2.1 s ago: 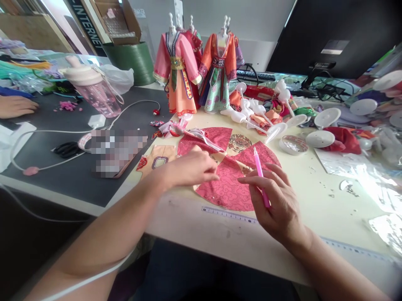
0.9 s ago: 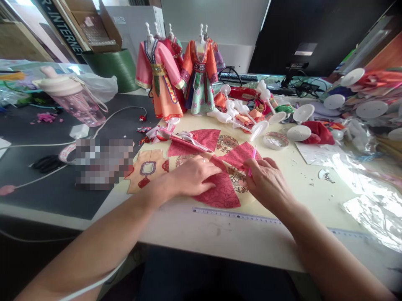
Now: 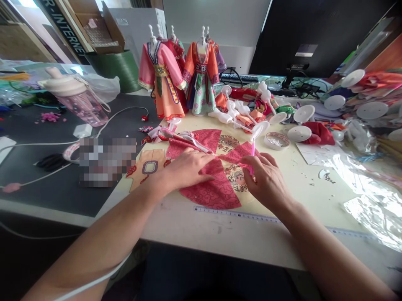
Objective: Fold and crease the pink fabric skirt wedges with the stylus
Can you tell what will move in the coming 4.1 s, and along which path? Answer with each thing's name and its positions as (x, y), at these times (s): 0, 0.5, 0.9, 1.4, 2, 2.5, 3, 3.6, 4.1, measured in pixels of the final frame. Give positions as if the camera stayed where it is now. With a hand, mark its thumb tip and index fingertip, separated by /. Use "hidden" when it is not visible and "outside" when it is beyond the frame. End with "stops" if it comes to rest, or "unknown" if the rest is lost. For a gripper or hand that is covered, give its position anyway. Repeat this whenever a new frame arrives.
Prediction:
pink stylus pen: (252, 156) (239, 163) (241, 164) (234, 191) (265, 187) (279, 196) (315, 219) outside outside
pink and cream fabric skirt: (215, 166) (216, 166) (215, 165) (216, 164) (217, 159) (218, 156) (220, 159) stops
clear plastic bag: (372, 201) (372, 201) (372, 201) (372, 201) (372, 201) (372, 201) (372, 201) (372, 201) (384, 189)
left hand: (214, 176)/(217, 157) (214, 184)/(219, 159) (211, 189)/(219, 158) (207, 196)/(217, 159) (208, 176)/(216, 151) (207, 158)/(214, 145) (207, 159)/(216, 148) (207, 157)/(213, 147) (207, 159)/(213, 148)
right hand: (248, 170)/(240, 163) (238, 177)/(228, 171) (241, 180)/(231, 177) (244, 211)/(231, 210) (261, 205)/(250, 198) unknown

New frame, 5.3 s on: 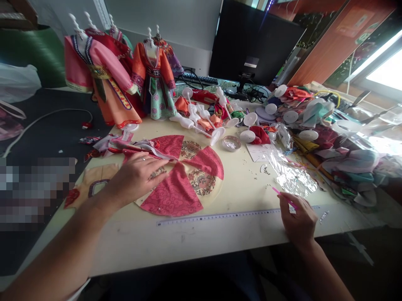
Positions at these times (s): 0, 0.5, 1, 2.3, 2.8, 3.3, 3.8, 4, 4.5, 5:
pink stylus pen: (284, 198) (285, 198) (277, 193) (199, 207) (196, 207) (196, 206) stops
left hand: (167, 174)/(172, 162) (168, 174)/(172, 161) (170, 174)/(174, 164) (168, 202)/(167, 208) (165, 201)/(163, 209) (164, 201)/(159, 210) (164, 201)/(160, 210) (164, 201)/(160, 210) (174, 206)/(167, 209) (179, 210)/(169, 208)
right hand: (281, 198)/(280, 196) (282, 198)/(282, 195) (277, 191)/(273, 189) (201, 204)/(202, 208) (199, 204)/(200, 209) (198, 203)/(200, 209) (199, 203)/(200, 208) (199, 204)/(200, 208) (199, 204)/(200, 208) (202, 204)/(203, 207)

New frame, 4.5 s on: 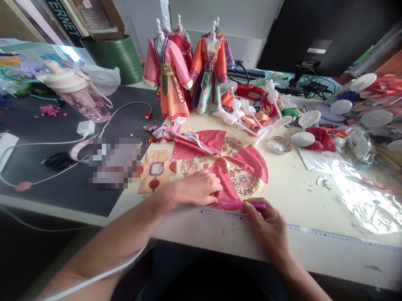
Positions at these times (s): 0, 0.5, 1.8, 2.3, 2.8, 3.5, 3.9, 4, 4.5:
pink stylus pen: (241, 205) (244, 205) (231, 203) (226, 202) (252, 201) (263, 195) (246, 161) (249, 161) (258, 161)
left hand: (217, 197)/(211, 198) (221, 202)/(212, 198) (205, 188)/(202, 191) (208, 188)/(204, 192) (211, 181)/(208, 183) (199, 165)/(203, 158) (204, 174)/(205, 151) (203, 173)/(205, 151) (208, 169)/(210, 150)
right hand: (244, 202)/(243, 206) (249, 203)/(247, 207) (235, 222)/(221, 211) (232, 222)/(217, 213) (253, 217)/(240, 206) (257, 212)/(250, 198) (244, 173)/(239, 167) (244, 174)/(241, 166) (252, 175)/(248, 168)

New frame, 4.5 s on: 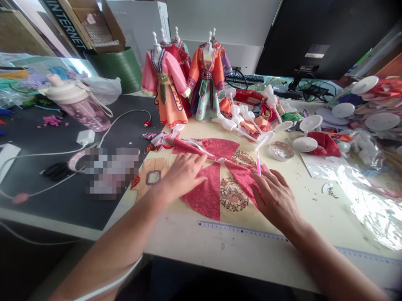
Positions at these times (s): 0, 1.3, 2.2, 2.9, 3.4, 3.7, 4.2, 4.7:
pink stylus pen: (259, 170) (382, 188) (332, 187) (317, 196) (246, 207) (244, 207) (242, 209) (240, 213)
left hand: (206, 178)/(209, 158) (217, 172)/(218, 163) (214, 171)/(218, 165) (213, 172)/(217, 167) (214, 192)/(217, 195) (217, 201)/(217, 206) (216, 204)/(214, 208) (218, 205)/(213, 207)
right hand: (252, 185)/(248, 176) (386, 182)/(364, 186) (334, 182)/(330, 186) (322, 189)/(314, 194) (245, 202)/(245, 210) (243, 204)/(243, 210) (240, 208)/(243, 214) (239, 212)/(239, 217)

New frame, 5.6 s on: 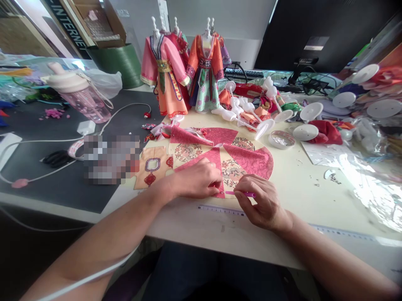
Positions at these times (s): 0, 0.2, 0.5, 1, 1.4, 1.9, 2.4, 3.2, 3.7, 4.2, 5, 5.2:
pink stylus pen: (239, 193) (239, 193) (239, 193) (244, 191) (254, 180) (264, 173) (230, 185) (263, 169) (258, 184) (262, 164) (381, 158) (362, 161)
pink and cream fabric skirt: (221, 158) (221, 158) (221, 159) (222, 159) (222, 159) (222, 159) (221, 159) (221, 159) (218, 164) stops
left hand: (220, 189)/(214, 191) (222, 190)/(215, 191) (225, 190)/(216, 190) (224, 192)/(217, 190) (225, 189)/(217, 187) (225, 180)/(216, 179) (207, 167)/(201, 169) (204, 163)/(199, 164) (197, 151)/(199, 144) (208, 162)/(206, 139) (230, 205)/(236, 171) (231, 193)/(234, 164)
right hand: (239, 193)/(237, 198) (239, 194)/(238, 198) (238, 194)/(238, 198) (243, 190)/(243, 195) (250, 185)/(244, 180) (261, 180)/(254, 171) (239, 202)/(224, 201) (262, 189)/(250, 182) (261, 200)/(247, 194) (262, 179)/(252, 173) (388, 146)/(361, 159) unknown

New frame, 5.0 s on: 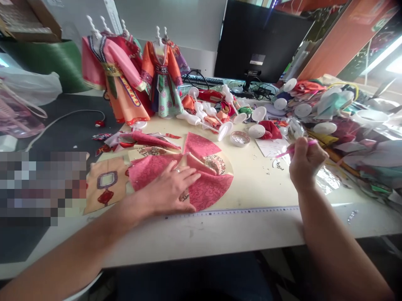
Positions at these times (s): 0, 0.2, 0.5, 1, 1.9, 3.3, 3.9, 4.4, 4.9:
pink stylus pen: (298, 147) (289, 151) (278, 155) (275, 156) (265, 158) (189, 199) (187, 201) stops
left hand: (197, 208)/(201, 174) (196, 196)/(198, 167) (189, 181)/(191, 160) (185, 177)/(188, 162) (166, 172)/(171, 170) (165, 199)/(167, 202) (164, 201)/(166, 206) stops

